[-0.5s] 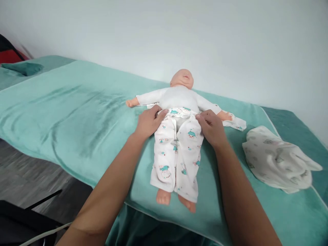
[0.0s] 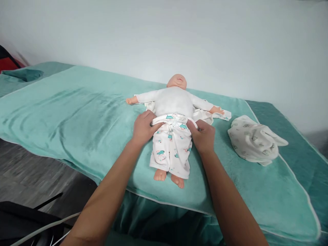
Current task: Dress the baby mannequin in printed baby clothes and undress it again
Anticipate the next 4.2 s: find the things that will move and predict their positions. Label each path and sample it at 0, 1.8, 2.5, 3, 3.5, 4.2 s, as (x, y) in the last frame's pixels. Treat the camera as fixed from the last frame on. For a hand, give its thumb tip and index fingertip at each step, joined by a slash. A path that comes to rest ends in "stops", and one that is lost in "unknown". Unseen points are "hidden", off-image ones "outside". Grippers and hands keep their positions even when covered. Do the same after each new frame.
white printed baby pants: (172, 143) (176, 151) (172, 165) (173, 193) outside outside
left hand: (163, 121)/(155, 123) (166, 178)/(166, 140) (155, 167)/(165, 158) (143, 186)/(160, 169) outside/(139, 237) unknown
right hand: (188, 119)/(200, 132) (175, 182)/(187, 143) (182, 174)/(187, 173) (178, 197)/(177, 200) outside (167, 233)/(194, 221)

